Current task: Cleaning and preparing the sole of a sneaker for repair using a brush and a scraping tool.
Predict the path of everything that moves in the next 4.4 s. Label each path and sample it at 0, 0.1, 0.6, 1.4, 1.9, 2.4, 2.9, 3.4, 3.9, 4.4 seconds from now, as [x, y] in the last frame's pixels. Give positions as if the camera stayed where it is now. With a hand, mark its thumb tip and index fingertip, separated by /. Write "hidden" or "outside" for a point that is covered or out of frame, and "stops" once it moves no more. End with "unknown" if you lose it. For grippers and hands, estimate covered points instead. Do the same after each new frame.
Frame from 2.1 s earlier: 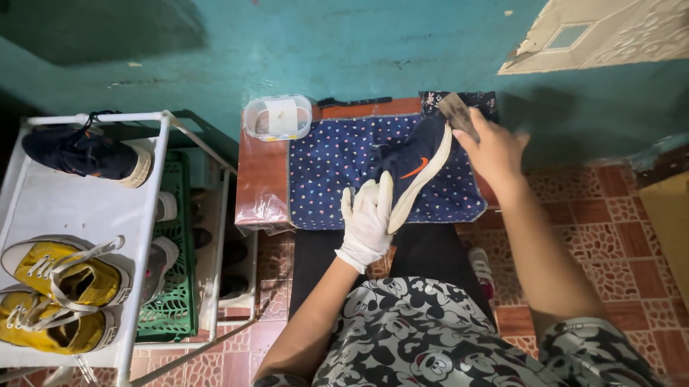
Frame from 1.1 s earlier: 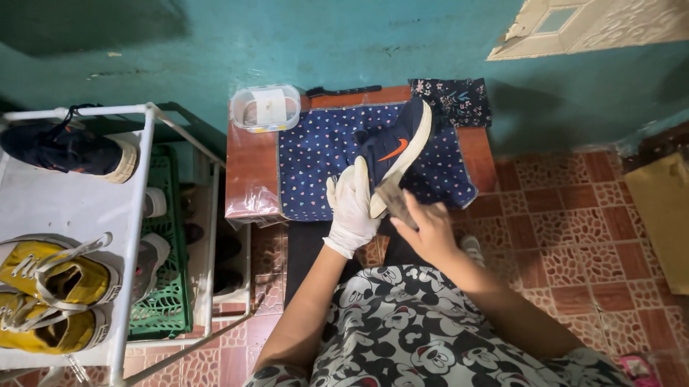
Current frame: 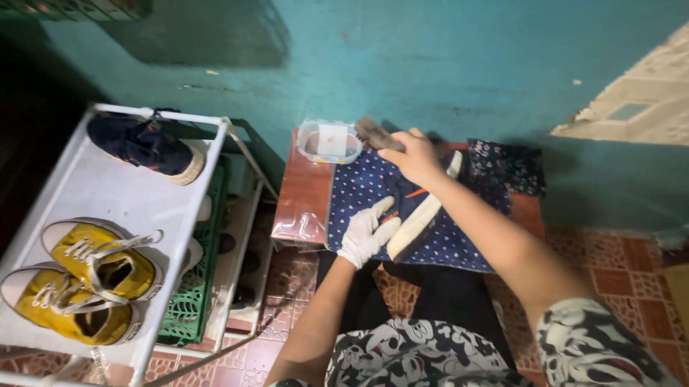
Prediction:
navy sneaker with orange swoosh: [420, 200] [417, 201] [407, 206] [405, 201] [410, 205] [420, 191] [439, 204] [437, 191] stops
wooden scrub brush: [378, 137] [363, 134] [338, 129] [346, 131] [351, 134] [424, 134] [488, 266] [452, 253] [454, 258] [453, 262]
left hand: [397, 227]/[391, 203] [396, 227]/[390, 202] [394, 225]/[387, 200] [392, 223]/[387, 198] [393, 224]/[387, 201] [395, 217]/[391, 201] [445, 212]/[416, 181] [443, 199]/[410, 182] stops
right hand: [381, 156]/[390, 141] [366, 149]/[375, 135] [340, 137]/[349, 127] [349, 137]/[359, 128] [356, 143]/[366, 131] [435, 145]/[438, 135] [486, 280]/[482, 270] [446, 265]/[458, 237] [448, 273]/[462, 244] [450, 278]/[465, 251]

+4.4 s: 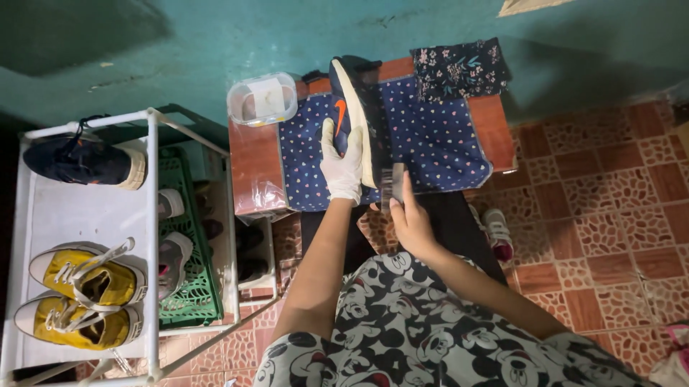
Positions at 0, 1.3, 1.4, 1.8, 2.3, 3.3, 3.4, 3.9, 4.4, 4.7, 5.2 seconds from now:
navy sneaker with orange swoosh: [354, 118] [351, 120] [351, 119] [350, 119] [353, 120] [374, 135] [378, 132] [391, 135] [394, 135] stops
wooden scrub brush: [393, 188] [396, 188] [396, 189] [389, 189] [388, 192] [393, 187] [392, 192] [398, 184] [402, 176] [398, 181] [403, 183]
left hand: [359, 124]/[327, 118] [358, 124]/[325, 117] [358, 125]/[326, 118] [358, 123]/[325, 117] [357, 126]/[326, 118] [368, 148]/[351, 125] [370, 150]/[356, 124] [378, 158]/[382, 133] [380, 157]/[385, 138] [381, 159]/[387, 142] [383, 158]/[389, 153]
right hand: [392, 204]/[403, 173] [393, 205]/[403, 175] [391, 207]/[401, 176] [387, 209]/[397, 179] [384, 213]/[390, 183] [403, 204]/[392, 185] [400, 210]/[389, 193] [408, 207]/[402, 184] [411, 201]/[404, 174] [406, 205]/[398, 180] [408, 208]/[403, 182]

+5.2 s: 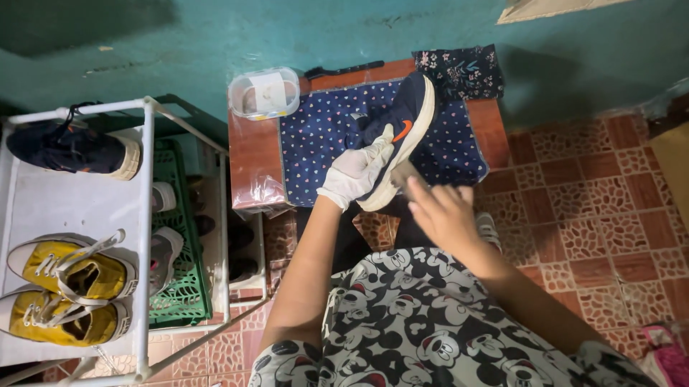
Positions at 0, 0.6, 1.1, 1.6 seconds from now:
wooden scrub brush: [408, 180] [387, 206] [400, 186] [404, 183]
right hand: [412, 204]/[408, 178] [396, 224]/[383, 207] [409, 207]/[400, 184] [415, 202]/[408, 176]

